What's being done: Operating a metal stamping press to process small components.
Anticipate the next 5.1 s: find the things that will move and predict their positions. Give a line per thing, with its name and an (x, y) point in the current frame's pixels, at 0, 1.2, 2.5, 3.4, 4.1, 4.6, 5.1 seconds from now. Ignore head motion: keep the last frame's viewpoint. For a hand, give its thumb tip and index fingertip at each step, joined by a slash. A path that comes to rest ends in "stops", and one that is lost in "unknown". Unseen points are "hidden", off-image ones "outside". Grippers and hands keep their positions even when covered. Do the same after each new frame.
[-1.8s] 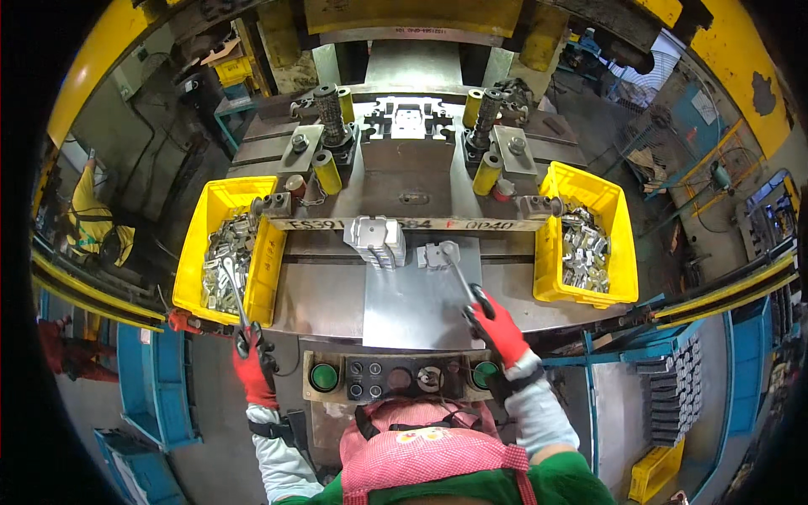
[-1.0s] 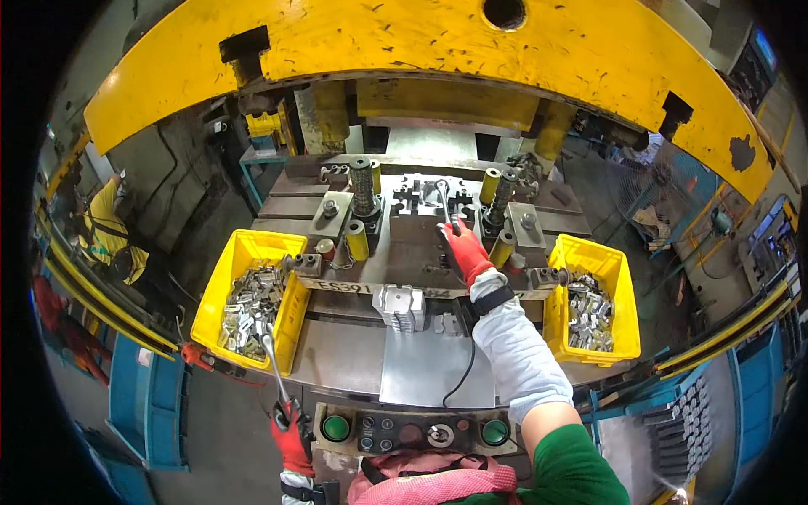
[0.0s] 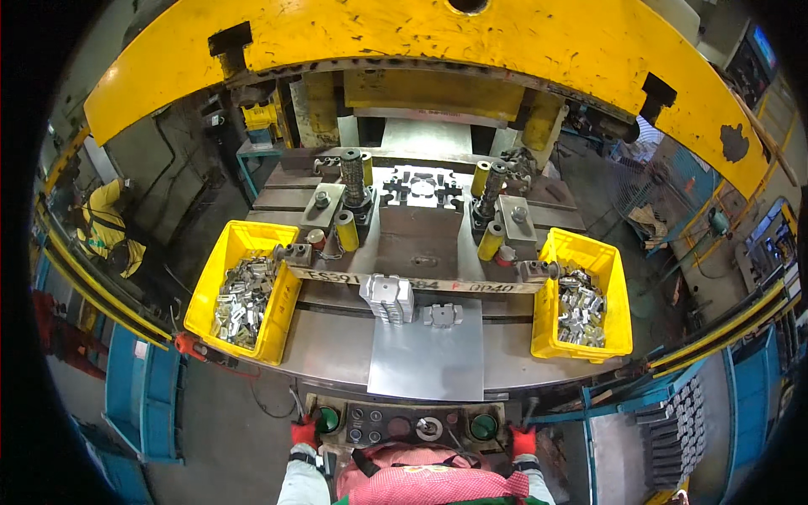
metal pick-up wand: (299, 404) (293, 393) (259, 273) (269, 348) (283, 412) (297, 397) (292, 399)
metal pick-up wand: (529, 410) (511, 406) (587, 316) (445, 202) (582, 388) (514, 409) (512, 408)
flat metal blank: (442, 314) (442, 314) (442, 314) (437, 178) (425, 189) stops
left hand: (314, 414)/(303, 417) (322, 414)/(295, 406) (275, 329)/(268, 317) (284, 395)/(279, 386) (304, 424)/(300, 427) (324, 420)/(293, 412) (323, 419)/(292, 415)
right hand: (510, 427)/(527, 423) (488, 422)/(511, 417) (573, 350)/(580, 339) (445, 220)/(449, 217) (552, 403)/(574, 402) (488, 423)/(515, 418) (490, 425)/(513, 420)

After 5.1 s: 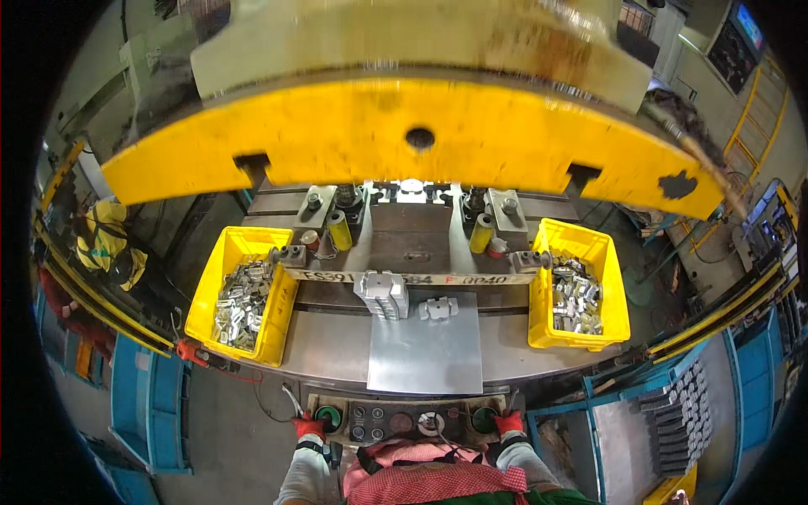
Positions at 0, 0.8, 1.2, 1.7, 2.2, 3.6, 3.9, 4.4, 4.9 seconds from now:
metal pick-up wand: (294, 401) (251, 421) (395, 191) (251, 293) (248, 339) (295, 411) (295, 412) (296, 410) (260, 415)
metal pick-up wand: (514, 400) (593, 393) (436, 191) (574, 314) (462, 320) (511, 401) (512, 400) (512, 401) (576, 396)
flat metal blank: (438, 308) (438, 308) (438, 308) (438, 308) (446, 298) (411, 184) stops
left hand: (326, 420)/(295, 417) (273, 432)/(281, 430) (393, 212)/(393, 216) (257, 337)/(256, 332) (261, 375)/(266, 374) (326, 422)/(302, 423) (326, 421)/(302, 421) (327, 418)/(299, 419) (283, 427)/(281, 428)
right hand: (492, 418)/(515, 412) (571, 399)/(575, 398) (438, 221)/(443, 212) (564, 349)/(563, 344) (471, 348)/(472, 335) (491, 415)/(511, 412) (489, 417)/(513, 410) (489, 417)/(512, 413) (554, 406)/(567, 408)

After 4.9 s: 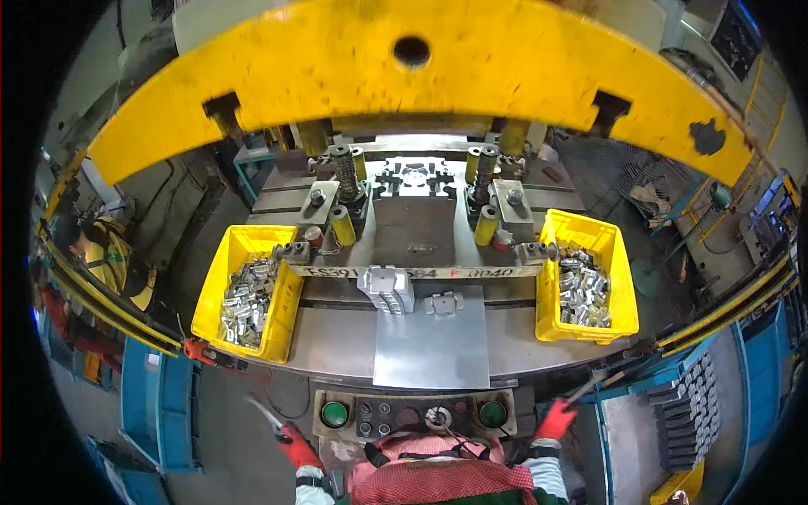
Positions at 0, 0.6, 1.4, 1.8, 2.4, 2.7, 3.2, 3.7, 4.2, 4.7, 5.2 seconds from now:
metal pick-up wand: (266, 414) (395, 182) (260, 341) (259, 357) (278, 409) (302, 400) (299, 398) (301, 393) (241, 388) (393, 181) (251, 341)
metal pick-up wand: (583, 389) (439, 178) (458, 318) (433, 183) (592, 309) (522, 398) (517, 392) (519, 393) (616, 354) (436, 179) (550, 325)
flat metal blank: (443, 303) (443, 303) (444, 297) (428, 163) (407, 177) (407, 177) (407, 177) (407, 177) (407, 177) hidden hidden
left hand: (289, 426)/(287, 427) (392, 207)/(387, 208) (274, 377)/(277, 375) (277, 389)/(279, 389) (296, 418)/(300, 425) (327, 417)/(302, 414) (332, 417)/(295, 412) (334, 414)/(304, 409) (273, 414)/(268, 412) (397, 194)/(395, 204) (260, 371)/(264, 373)
right hand: (560, 400)/(574, 401) (439, 200)/(443, 197) (470, 339)/(468, 328) (434, 204)/(440, 202) (562, 339)/(583, 326) (507, 407)/(522, 403) (496, 410)/(518, 405) (499, 410)/(520, 405) (588, 369)/(600, 367) (436, 204)/(442, 198) (541, 360)/(553, 347)

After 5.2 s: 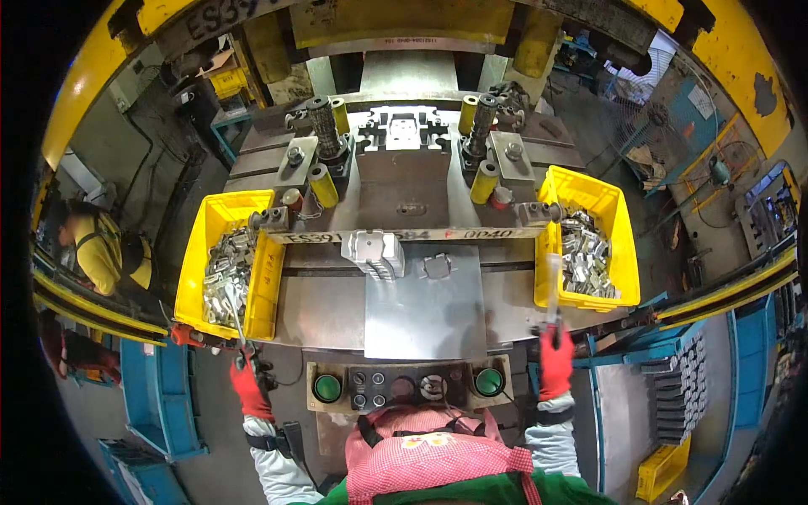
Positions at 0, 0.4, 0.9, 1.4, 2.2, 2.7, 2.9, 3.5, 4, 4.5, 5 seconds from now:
metal pick-up wand: (237, 318) (232, 336) (253, 342) (242, 364) (299, 377) (297, 379) (298, 376) (242, 298) (350, 116) (393, 142) (208, 283)
metal pick-up wand: (554, 293) (467, 277) (414, 139) (493, 184) (517, 358) (516, 356) (517, 356) (576, 269) (460, 125) (575, 250) (599, 294)
flat metal blank: (436, 266) (449, 251) (401, 125) (399, 129) (399, 129) (399, 129) (399, 129) (399, 129) hidden hidden hidden
left hand: (249, 350)/(254, 350) (255, 370)/(256, 366) (276, 373)/(275, 376) (276, 392)/(267, 389) (331, 385)/(305, 387) (328, 384)/(296, 388) (328, 381)/(297, 385) (263, 338)/(247, 321) (350, 153)/(352, 154) (391, 166)/(387, 175) (223, 321)/(224, 319)
right hand: (544, 331)/(556, 316) (479, 314)/(478, 297) (406, 160)/(413, 160) (493, 203)/(488, 187) (495, 376)/(517, 370) (493, 376)/(517, 369) (494, 375)/(517, 370) (564, 294)/(570, 280) (459, 169)/(466, 154) (562, 284)/(567, 271) (583, 330)/(595, 318)

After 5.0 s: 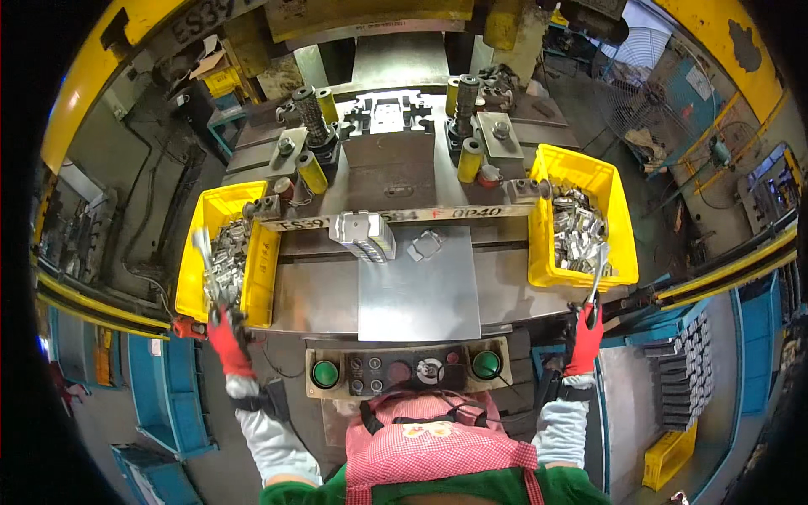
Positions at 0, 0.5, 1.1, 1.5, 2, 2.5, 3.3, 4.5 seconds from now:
metal pick-up wand: (210, 269) (244, 292) (243, 311) (234, 359) (247, 369) (305, 346) (295, 350) (376, 123)
metal pick-up wand: (597, 274) (453, 253) (419, 113) (416, 111) (492, 141) (522, 345) (512, 340) (415, 117)
flat metal blank: (425, 244) (433, 243) (403, 94) (387, 107) stops
left hand: (223, 304)/(225, 303) (260, 330)/(265, 322) (265, 349)/(268, 340) (251, 386)/(257, 381) (273, 388)/(274, 390) (332, 364)/(308, 364) (328, 369)/(294, 367) (379, 138)/(368, 151)
right hand: (582, 310)/(594, 299) (474, 278)/(476, 257) (422, 142)/(425, 137) (435, 124)/(434, 130) (484, 201)/(499, 173) (504, 358)/(526, 352) (492, 361)/(519, 355) (415, 137)/(424, 133)

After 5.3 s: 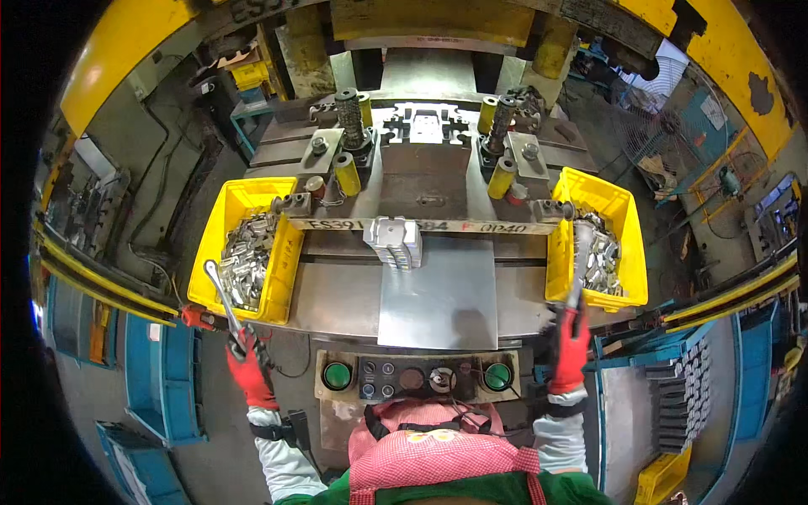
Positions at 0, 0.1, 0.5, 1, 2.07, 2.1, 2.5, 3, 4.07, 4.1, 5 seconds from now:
metal pick-up wand: (223, 297) (234, 288) (321, 231) (364, 241) (384, 183) (388, 184) (374, 184) (284, 268) (304, 331) (301, 333) (263, 359)
metal pick-up wand: (579, 268) (503, 249) (428, 196) (456, 192) (436, 191) (441, 193) (476, 200) (544, 273) (446, 132) (441, 133) (439, 131)
tall stack of metal blanks: (394, 241) (394, 241) (394, 241) (426, 245) (432, 241) (436, 243) stops
left hand: (242, 336)/(240, 332) (260, 331)/(261, 324) (346, 270)/(350, 267) (405, 278)/(402, 276) (398, 221)/(398, 213) (397, 221)/(397, 213) (382, 221)/(378, 214) (304, 305)/(327, 307) (327, 369)/(337, 367) (327, 371)/(337, 369) (295, 384)/(294, 379)
right hand: (566, 313)/(574, 297) (506, 310)/(518, 279) (415, 257)/(439, 225) (443, 250)/(469, 223) (435, 238)/(454, 207) (436, 238)/(455, 208) (456, 250)/(491, 222) (528, 322)/(532, 310) (448, 160)/(449, 153) (443, 161)/(445, 155) (440, 147)/(437, 152)

